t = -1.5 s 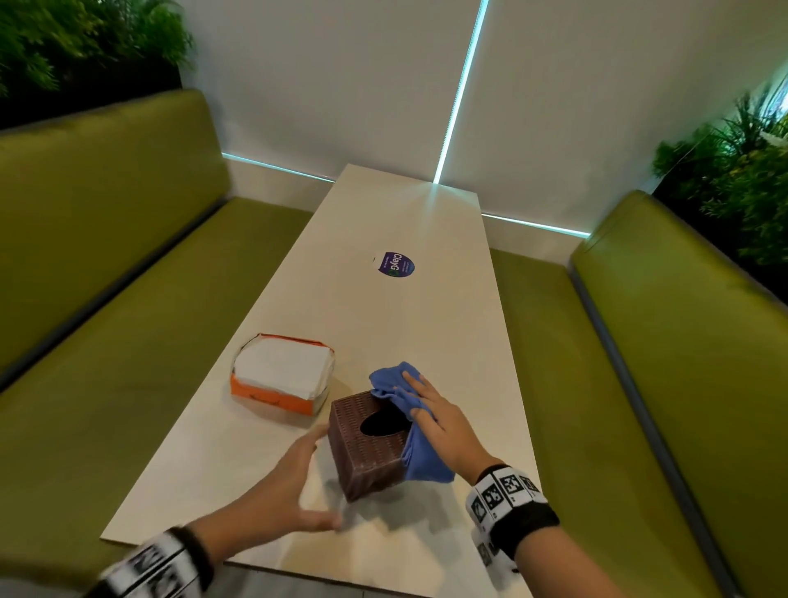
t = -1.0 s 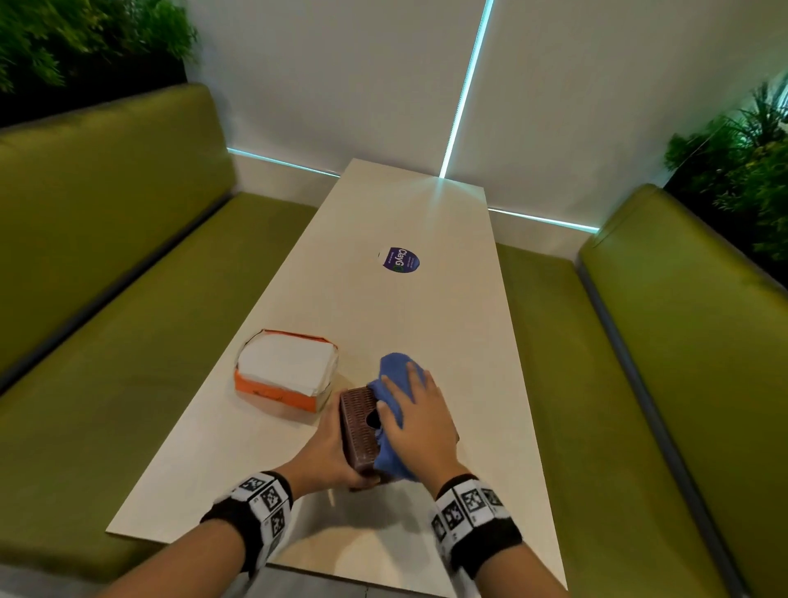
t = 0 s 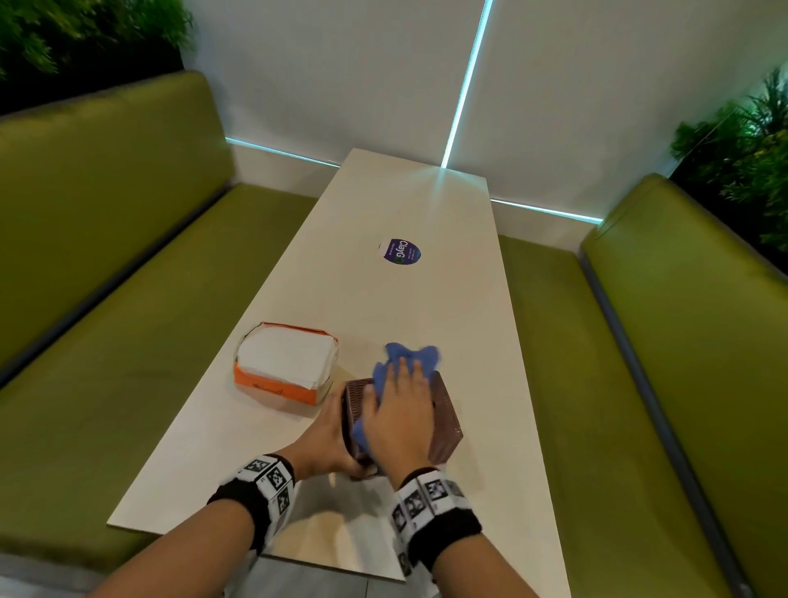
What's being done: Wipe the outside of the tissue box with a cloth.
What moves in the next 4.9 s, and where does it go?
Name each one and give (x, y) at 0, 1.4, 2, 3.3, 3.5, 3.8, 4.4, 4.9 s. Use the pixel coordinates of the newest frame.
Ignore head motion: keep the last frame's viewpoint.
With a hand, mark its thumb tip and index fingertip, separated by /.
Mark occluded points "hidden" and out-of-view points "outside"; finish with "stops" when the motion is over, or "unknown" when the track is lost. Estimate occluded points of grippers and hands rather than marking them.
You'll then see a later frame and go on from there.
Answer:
brown woven tissue box: (396, 423) (406, 417) (408, 421) (395, 419) (411, 418) (405, 422) (407, 421) (417, 407)
blue cloth: (396, 382) (380, 389) (372, 396) (433, 376) (364, 384) (417, 380) (484, 434) (483, 413)
left hand: (377, 469)/(362, 383) (375, 464)/(359, 375) (377, 467)/(359, 383) (378, 470)/(358, 384) (381, 448)/(368, 402) (379, 463)/(353, 382) (384, 471)/(363, 382) (394, 452)/(370, 362)
right hand: (371, 387)/(390, 369) (367, 414)/(367, 395) (372, 425)/(368, 404) (404, 391)/(410, 370) (356, 415)/(350, 401) (388, 401)/(389, 386) (493, 414)/(475, 412) (483, 380)/(469, 384)

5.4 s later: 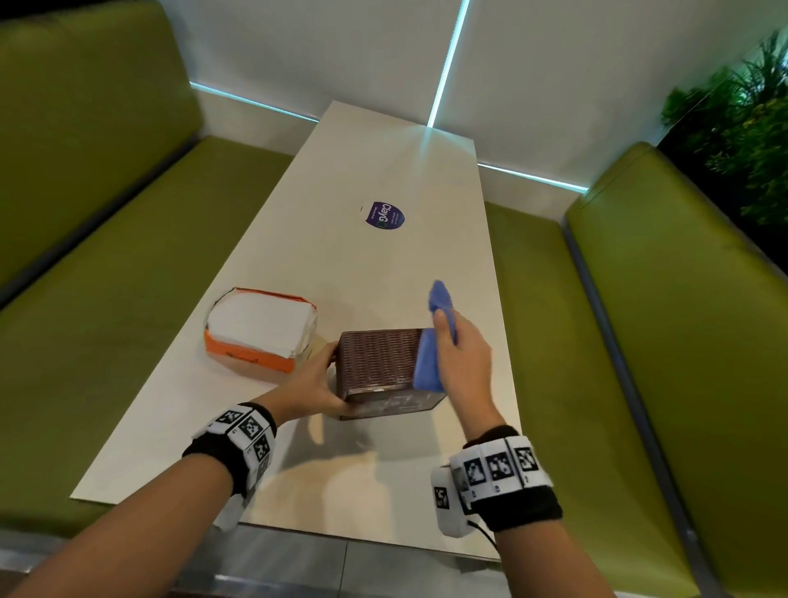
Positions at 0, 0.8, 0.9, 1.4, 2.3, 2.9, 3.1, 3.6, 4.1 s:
brown woven tissue box: (388, 370) (402, 370) (376, 374) (376, 375) (404, 369) (373, 340) (390, 342) (395, 370) (390, 364)
blue cloth: (433, 343) (349, 343) (396, 335) (397, 336) (347, 345) (462, 419) (426, 424) (446, 446) (460, 346)
brown tissue box base lid: (392, 403) (426, 396) (373, 408) (372, 405) (428, 396) (386, 364) (398, 371) (384, 414) (387, 405)
left hand: (365, 413)/(354, 345) (356, 411)/(351, 344) (358, 414)/(350, 342) (355, 416)/(350, 343) (349, 414)/(344, 360) (355, 398)/(330, 339) (368, 410)/(358, 353) (374, 415)/(363, 321) (378, 412)/(363, 334)
right hand: (442, 312)/(432, 305) (337, 365)/(339, 336) (382, 352)/(383, 327) (385, 347)/(384, 334) (341, 367)/(339, 356) (484, 392)/(461, 398) (430, 388)/(415, 391) (407, 429)/(412, 372) (459, 329)/(466, 302)

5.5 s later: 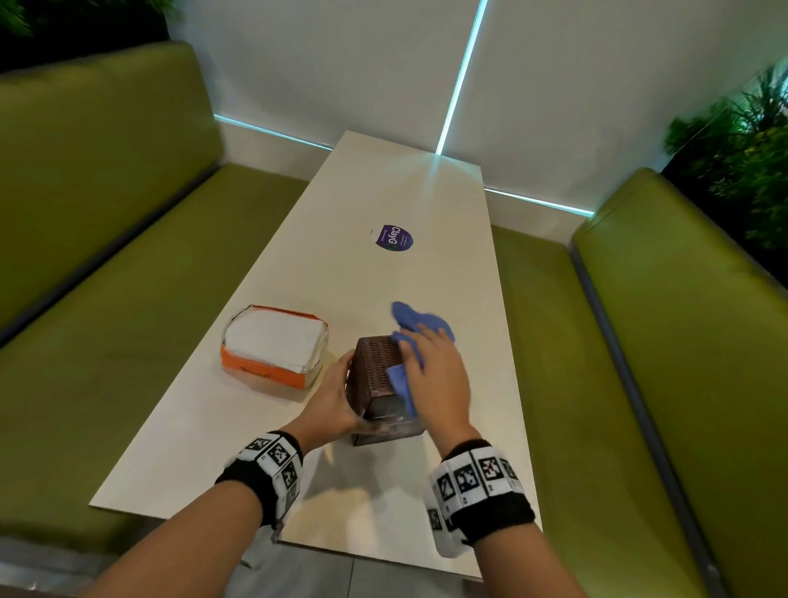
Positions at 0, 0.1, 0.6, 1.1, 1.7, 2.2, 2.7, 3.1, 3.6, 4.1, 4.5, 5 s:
brown woven tissue box: (384, 382) (386, 384) (395, 380) (384, 358) (419, 379) (398, 390) (391, 400) (406, 404) (404, 406) (397, 405) (409, 394) (376, 356)
blue cloth: (412, 345) (412, 355) (440, 360) (449, 449) (480, 470) (489, 392) (432, 377) (386, 362) (390, 370) (412, 371) (462, 387) (463, 413)
brown tissue box base lid: (388, 420) (389, 420) (398, 417) (382, 375) (408, 417) (400, 426) (396, 435) (376, 439) (375, 442) (386, 441) (412, 430) (383, 375)
left hand: (390, 430)/(362, 352) (389, 430)/(362, 351) (390, 430)/(367, 351) (375, 400)/(370, 367) (361, 419)/(336, 321) (375, 439)/(362, 367) (380, 446)/(362, 371) (382, 442)/(363, 372) (385, 445)/(364, 376) (389, 449)/(368, 377) (400, 438)/(374, 362) (360, 411)/(347, 362)
right hand: (403, 341)/(396, 330) (407, 341)/(402, 329) (442, 343)/(432, 343) (461, 416)/(447, 412) (446, 449)/(449, 393) (489, 367)/(510, 335) (430, 367)/(418, 356) (378, 371)/(375, 350) (387, 378)/(384, 358) (402, 376)/(399, 360) (462, 362)/(452, 369) (486, 382)/(463, 383)

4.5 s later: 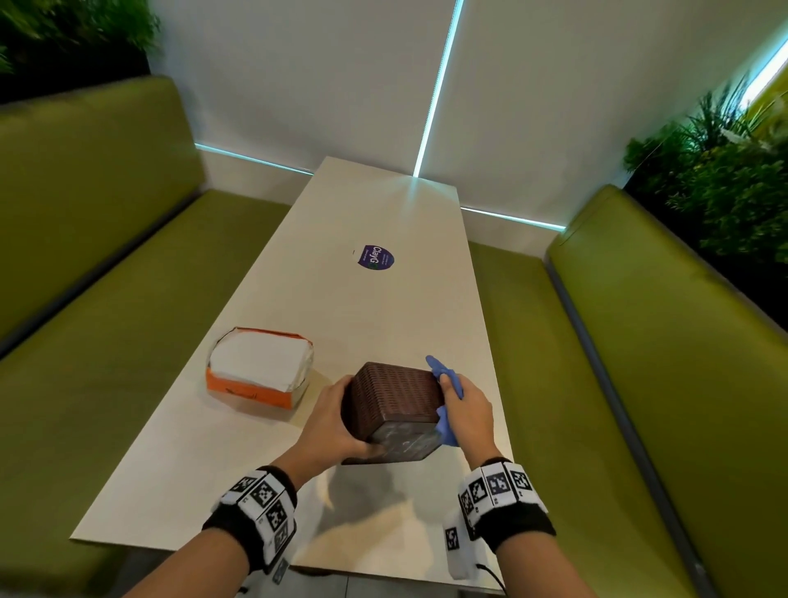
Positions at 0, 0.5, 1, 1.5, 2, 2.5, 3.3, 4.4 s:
brown woven tissue box: (394, 407) (360, 370) (399, 387) (382, 404) (378, 405) (381, 408) (386, 416) (381, 415)
blue cloth: (445, 397) (446, 422) (441, 458) (462, 384) (410, 382) (404, 375) (368, 362) (417, 340)
brown tissue box base lid: (398, 441) (368, 388) (388, 414) (380, 441) (384, 441) (387, 443) (369, 459) (376, 419)
left hand: (386, 450)/(359, 377) (346, 423)/(332, 378) (359, 440)/(324, 365) (373, 443)/(358, 373) (382, 444)/(368, 378) (387, 445)/(374, 379) (380, 452)/(364, 387) (370, 428)/(368, 388)
right hand: (443, 372)/(435, 380) (466, 391)/(445, 393) (411, 431)/(409, 408) (450, 371)/(483, 337) (410, 362)/(394, 366) (399, 351)/(389, 355) (352, 375)/(347, 363) (423, 329)/(404, 312)

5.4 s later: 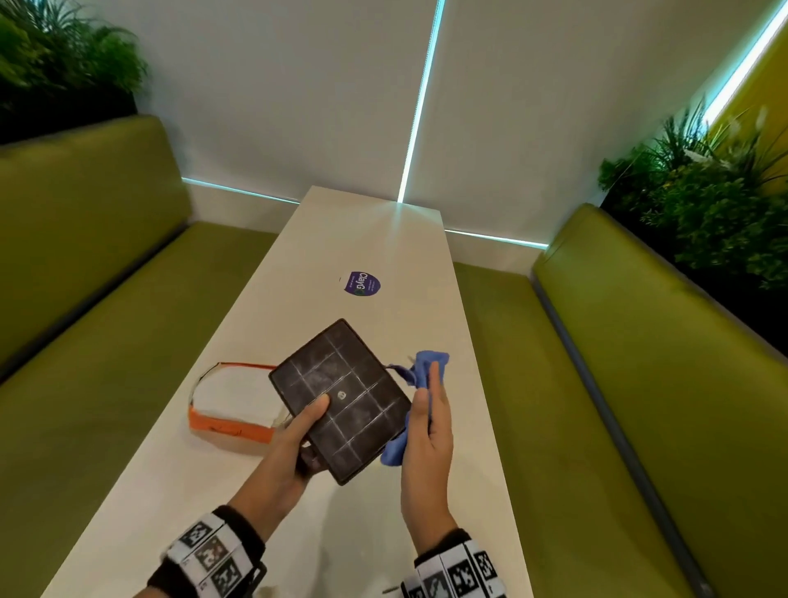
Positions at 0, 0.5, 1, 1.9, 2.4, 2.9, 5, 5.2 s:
brown woven tissue box: (341, 401) (333, 384) (340, 458) (341, 465) (339, 462) (344, 460) (357, 451) (367, 449)
blue cloth: (415, 397) (399, 427) (424, 479) (391, 442) (364, 443) (340, 428) (372, 430) (331, 437)
brown tissue box base lid: (341, 398) (346, 378) (362, 438) (355, 443) (349, 449) (360, 446) (359, 441) (377, 435)
left hand: (329, 396)/(332, 387) (340, 392)/(356, 392) (335, 511)/(294, 387) (336, 507)/(311, 405) (336, 507)/(323, 415) (344, 498)/(333, 417) (340, 484)/(322, 413) (333, 482)/(321, 421)
right hand: (418, 393)/(429, 360) (382, 402)/(413, 369) (411, 438)/(400, 427) (388, 422)/(396, 384) (367, 467)/(355, 436) (343, 425)/(331, 406) (345, 460)/(348, 429) (319, 452)/(309, 445)

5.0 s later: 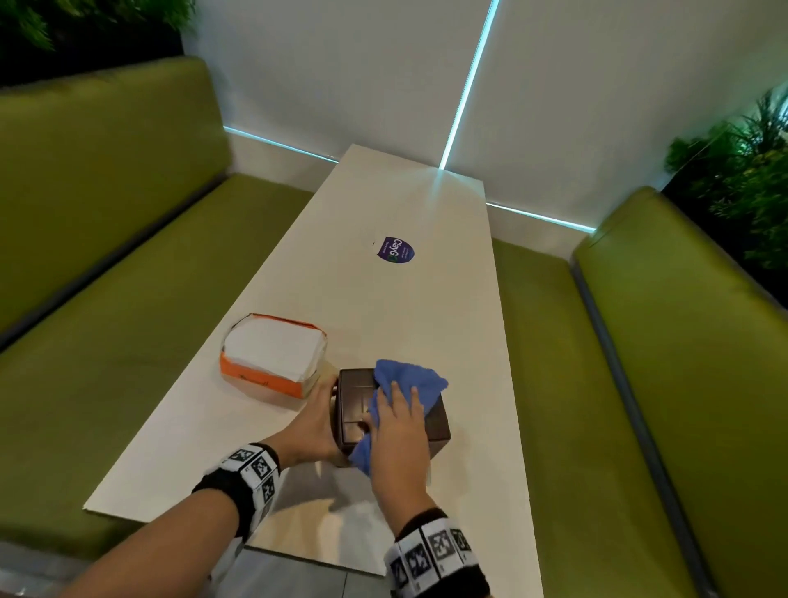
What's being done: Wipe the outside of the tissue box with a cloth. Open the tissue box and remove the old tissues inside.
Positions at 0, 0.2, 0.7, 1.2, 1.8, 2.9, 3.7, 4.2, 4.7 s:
brown woven tissue box: (388, 417) (398, 416) (390, 421) (388, 406) (391, 394) (357, 408) stops
blue cloth: (400, 397) (359, 399) (469, 417) (460, 436) stops
brown tissue box base lid: (382, 406) (400, 403) (387, 402) (386, 393) (389, 384) (395, 383) (369, 511) (367, 512) (359, 515)
left hand: (359, 445)/(347, 374) (353, 441)/(345, 382) (353, 459)/(346, 372) (351, 445)/(347, 363) (352, 436)/(344, 355) (316, 448)/(313, 399) (260, 473)/(271, 457) (250, 430)/(264, 414) (266, 332)/(288, 327)
right hand: (366, 422)/(372, 392) (343, 412)/(332, 403) (462, 398)/(458, 382) (412, 455)/(415, 358) (415, 447)/(407, 352) (432, 405)/(426, 404) (405, 470)/(405, 466) (406, 473)/(401, 462) (292, 356)/(287, 341)

